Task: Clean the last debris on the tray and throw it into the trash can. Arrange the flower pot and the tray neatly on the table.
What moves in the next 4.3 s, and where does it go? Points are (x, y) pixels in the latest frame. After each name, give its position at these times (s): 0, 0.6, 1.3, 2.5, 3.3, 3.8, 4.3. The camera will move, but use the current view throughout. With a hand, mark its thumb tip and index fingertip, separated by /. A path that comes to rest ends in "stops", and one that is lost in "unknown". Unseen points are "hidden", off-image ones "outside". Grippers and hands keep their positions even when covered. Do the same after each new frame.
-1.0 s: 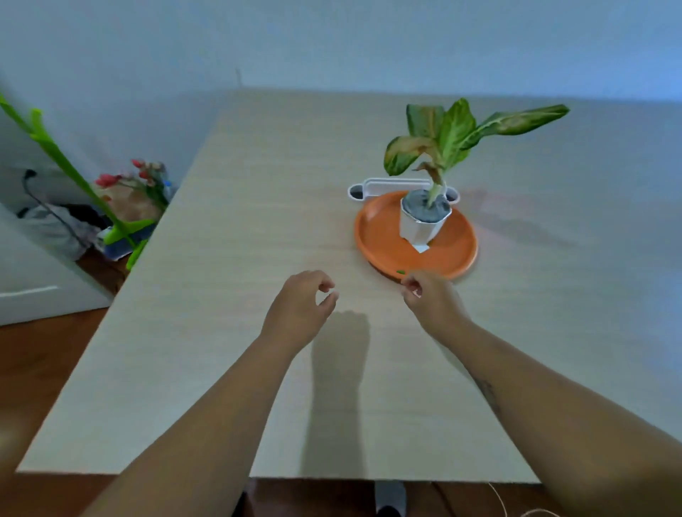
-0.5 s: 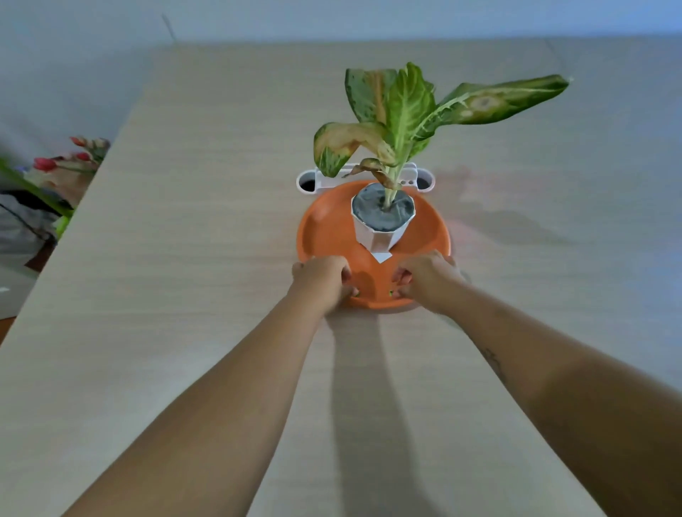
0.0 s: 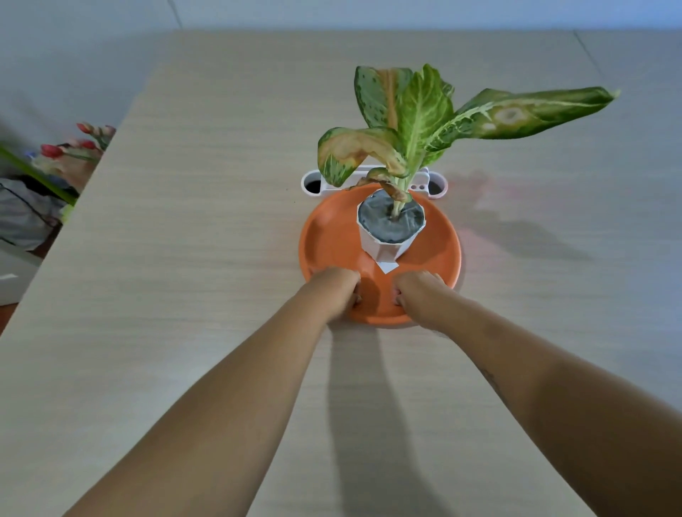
small green leaf scrap: (396, 300) (264, 338) outside outside hidden hidden hidden
left hand: (351, 295)/(351, 295) (207, 338)/(209, 343) outside outside outside (313, 351)/(274, 286) (350, 314)/(309, 258)
right hand: (409, 298)/(401, 306) (258, 339)/(254, 345) outside outside (106, 438)/(112, 449) (377, 275)/(392, 237) (369, 243)/(380, 209)

